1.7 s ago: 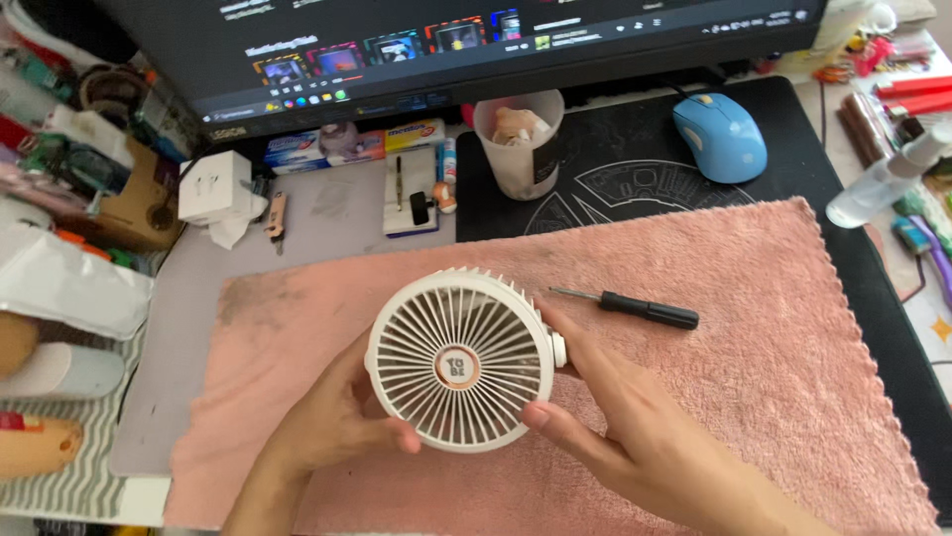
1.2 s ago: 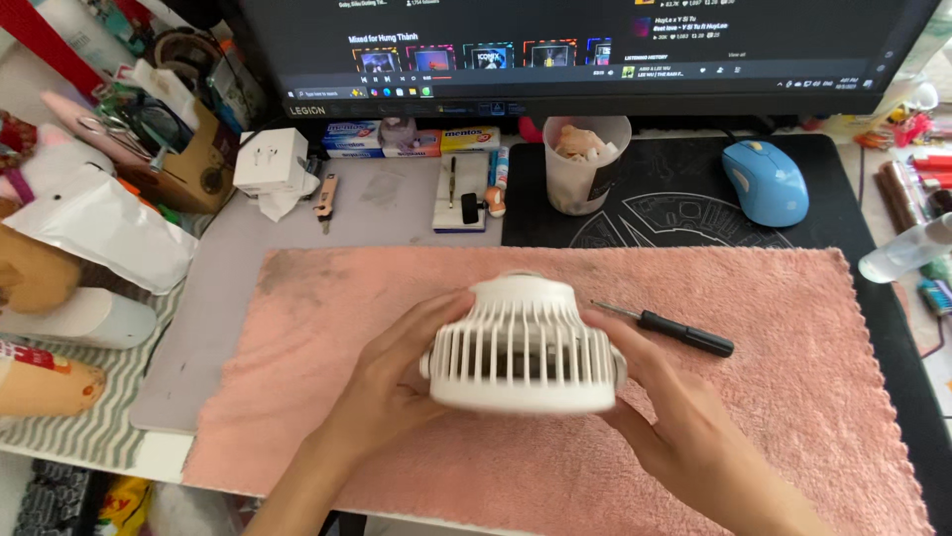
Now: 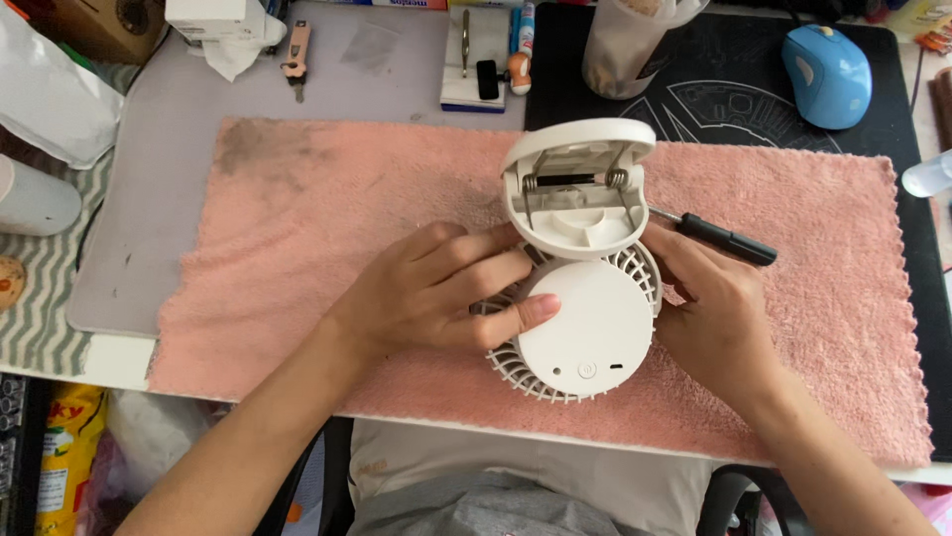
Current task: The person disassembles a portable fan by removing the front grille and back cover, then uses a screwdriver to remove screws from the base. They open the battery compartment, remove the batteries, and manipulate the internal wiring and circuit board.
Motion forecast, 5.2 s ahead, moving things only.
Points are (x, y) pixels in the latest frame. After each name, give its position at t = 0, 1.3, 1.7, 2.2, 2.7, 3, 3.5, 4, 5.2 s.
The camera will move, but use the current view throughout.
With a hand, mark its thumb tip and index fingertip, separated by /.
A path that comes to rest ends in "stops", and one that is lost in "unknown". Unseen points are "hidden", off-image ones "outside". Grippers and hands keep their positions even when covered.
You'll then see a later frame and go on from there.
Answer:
white clip-on portable fan: (576, 283) (531, 284) stops
slim metal tweezers: (466, 42) (466, 42) (468, 47) (408, 85) stops
folded white tissue: (476, 57) (476, 57) (476, 57) (476, 57) (476, 57) (476, 57) (414, 60) (412, 45) (455, 98)
small black tag with ring: (488, 79) (488, 79) (488, 79) (488, 79) (488, 79) (488, 86) (423, 84) (425, 77) (597, 159)
blue precision screwdriver case: (473, 106) (473, 106) (473, 106) (473, 106) (473, 106) (473, 106) (384, 77) outside outside
left hand: (531, 296)/(543, 308) (457, 273)/(442, 227) (400, 91)/(393, 61) (322, 81)/(300, 51) (424, 110)/(419, 62) (438, 114)/(432, 70) (371, 95)/(363, 58) (368, 77)/(360, 37) (470, 101)/(470, 91)
right hand: (648, 277)/(631, 229) (539, 137)/(529, 127) (450, 61)/(484, 55) (384, 72)/(423, 69) (503, 82)/(503, 80) (496, 91)/(493, 88) (442, 98)/(433, 87) (437, 109)/(422, 81) (594, 133)/(595, 113)

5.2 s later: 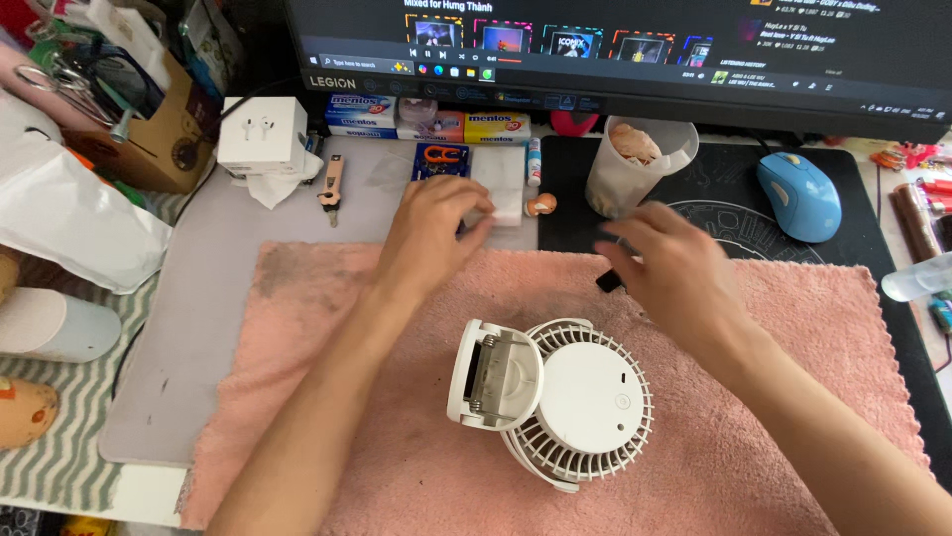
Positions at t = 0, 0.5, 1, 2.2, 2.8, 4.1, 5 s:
folded white tissue: (473, 217) (391, 211) (391, 220) (367, 229) (361, 230) stops
blue precision screwdriver case: (440, 167) (440, 167) (440, 167) (356, 189) (351, 189) hidden (397, 197)
small orange figurine: (541, 204) (532, 195) (518, 193) hidden hidden hidden hidden
left hand: (491, 227)/(491, 218) (377, 211)/(384, 191) (412, 230)/(400, 216) (402, 228)/(399, 215) (395, 234)/(397, 220) (387, 228)/(399, 217) (391, 227)/(389, 216)
right hand: (604, 255)/(604, 237) (538, 217)/(534, 199) (526, 210)/(519, 196) (453, 196)/(451, 211) (396, 224)/(404, 219) (399, 210)/(415, 198) (394, 214)/(393, 195)

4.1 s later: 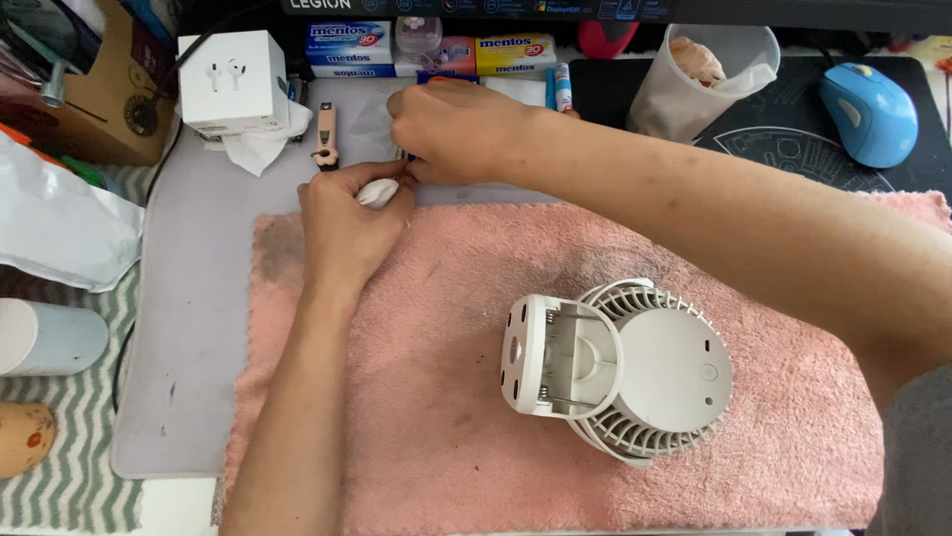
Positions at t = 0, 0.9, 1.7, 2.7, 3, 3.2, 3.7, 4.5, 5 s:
thin silver precision screwdriver: hidden hidden hidden hidden hidden hidden (418, 89) (636, 177) (822, 319)
folded white tissue: (378, 192) (378, 197) (388, 200) (399, 198) (405, 200) (406, 200) (404, 201) (396, 184) (436, 223)
blue precision screwdriver case: hidden (433, 152) (438, 144) (443, 133) stops
left hand: (404, 189)/(416, 174) (409, 187)/(405, 174) (409, 200)/(414, 188) (421, 200)/(423, 174) (425, 188)/(429, 180) (427, 186)/(427, 178) (424, 195)/(423, 190) (408, 182)/(396, 143) (432, 231)/(426, 185)
right hand: (411, 165)/(428, 149) (409, 171)/(405, 147) (414, 176)/(435, 138) (419, 117)/(414, 111) (426, 84)/(423, 86) (423, 76)/(423, 79) (396, 95)/(410, 100) (619, 133)/(585, 164) (853, 330)/(796, 334)

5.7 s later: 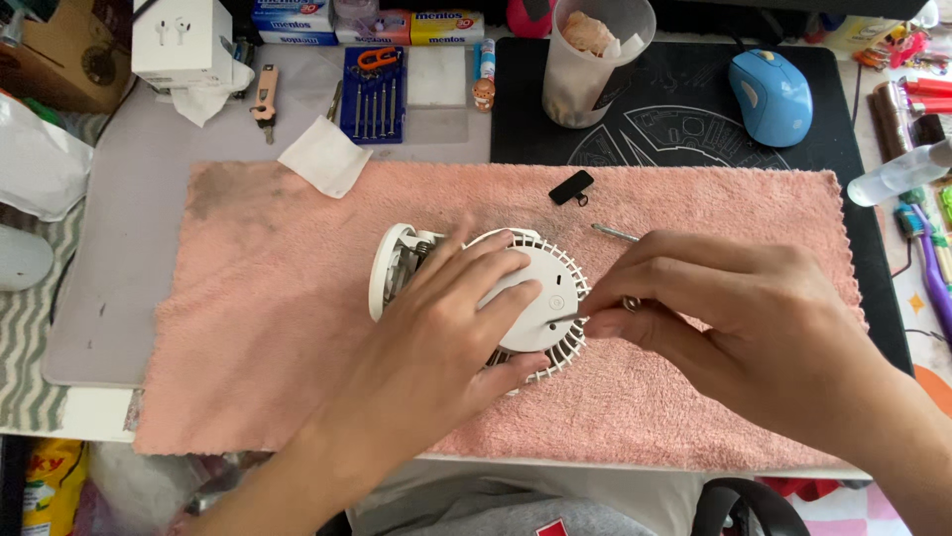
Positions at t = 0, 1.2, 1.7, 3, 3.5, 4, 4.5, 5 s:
thin silver precision screwdriver: (592, 311) (576, 313) (573, 307) hidden hidden hidden hidden hidden
left hand: (544, 370)/(540, 301) (513, 397)/(564, 298) (564, 333)/(540, 351) (583, 341)/(588, 335) (575, 328)/(582, 323) (580, 334)/(578, 320) (576, 331)/(577, 327) (570, 341)/(574, 326)
right hand: (598, 332)/(591, 319) (555, 321)/(623, 319) (558, 323)/(597, 337) (619, 309)/(637, 334) (624, 306)/(623, 341) (656, 305)/(619, 334) (595, 319)/(619, 322) (583, 342)/(631, 315)

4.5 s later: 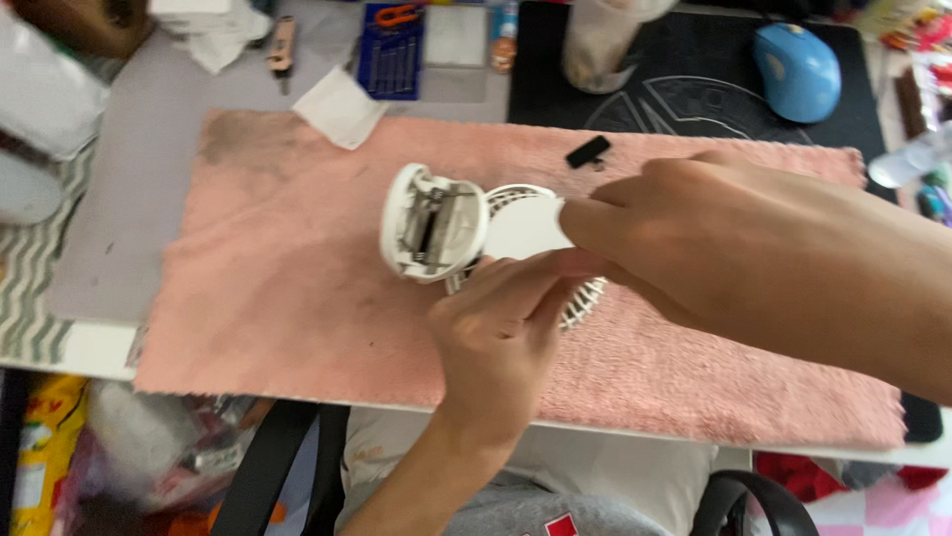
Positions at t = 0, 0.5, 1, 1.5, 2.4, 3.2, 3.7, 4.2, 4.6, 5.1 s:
white clip-on portable fan: (498, 249) (495, 248) (498, 255) (503, 252) (515, 257) (551, 253) (508, 253) (502, 253) (508, 248) (531, 130)
thin silver precision screwdriver: hidden hidden hidden (570, 271) hidden hidden hidden (581, 271) (700, 269) (704, 278)
left hand: (589, 273)/(591, 265) (582, 283)/(588, 266) (585, 285)/(593, 265) (600, 305)/(559, 255) (444, 209)/(396, 124) (484, 220)/(521, 211) (480, 173)/(496, 247) (486, 192)/(493, 243) (469, 217)/(494, 178) (506, 249)/(486, 223)
right hand: (608, 268)/(632, 273) (594, 294)/(644, 267) (652, 259)/(624, 292) (645, 292)/(605, 278) (630, 254)/(603, 302) (647, 256)/(576, 278) (643, 264)/(595, 286) (600, 288)/(624, 281) (708, 283)/(709, 275) (713, 290)/(717, 272)

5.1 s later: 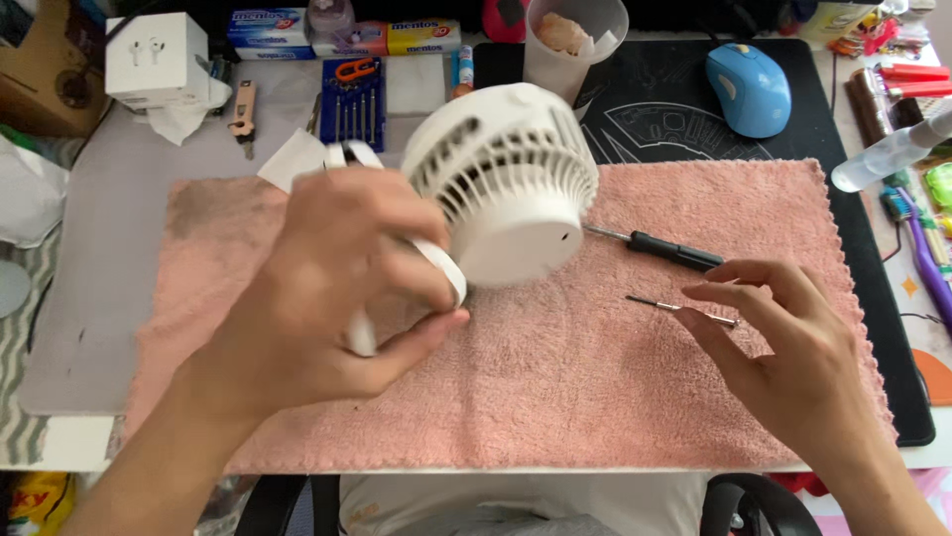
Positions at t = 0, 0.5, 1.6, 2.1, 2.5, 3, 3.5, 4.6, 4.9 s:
white clip-on portable fan: (479, 201) (495, 264) (434, 241) (438, 239) (451, 245) (454, 254) (456, 254) (471, 252) (501, 252)
thin silver precision screwdriver: (681, 310) (681, 310) (685, 306) (584, 276) (572, 275) (572, 289) (563, 289) (581, 298) (619, 295)
left hand: (470, 316)/(443, 299) (464, 379)/(472, 359) (428, 334)/(352, 371) (464, 317)/(426, 376) (487, 327)/(448, 388) (492, 338)/(460, 406) (492, 340)/(458, 408) (505, 343)/(468, 403) (493, 395)/(486, 380)
right hand: (687, 319)/(689, 302) (680, 339)/(681, 321) (706, 333)/(705, 322) (605, 299)/(600, 288) (575, 295)/(570, 281) (562, 294)/(570, 310) (569, 281)/(555, 317) (570, 307)/(572, 310) (616, 318)/(615, 304)

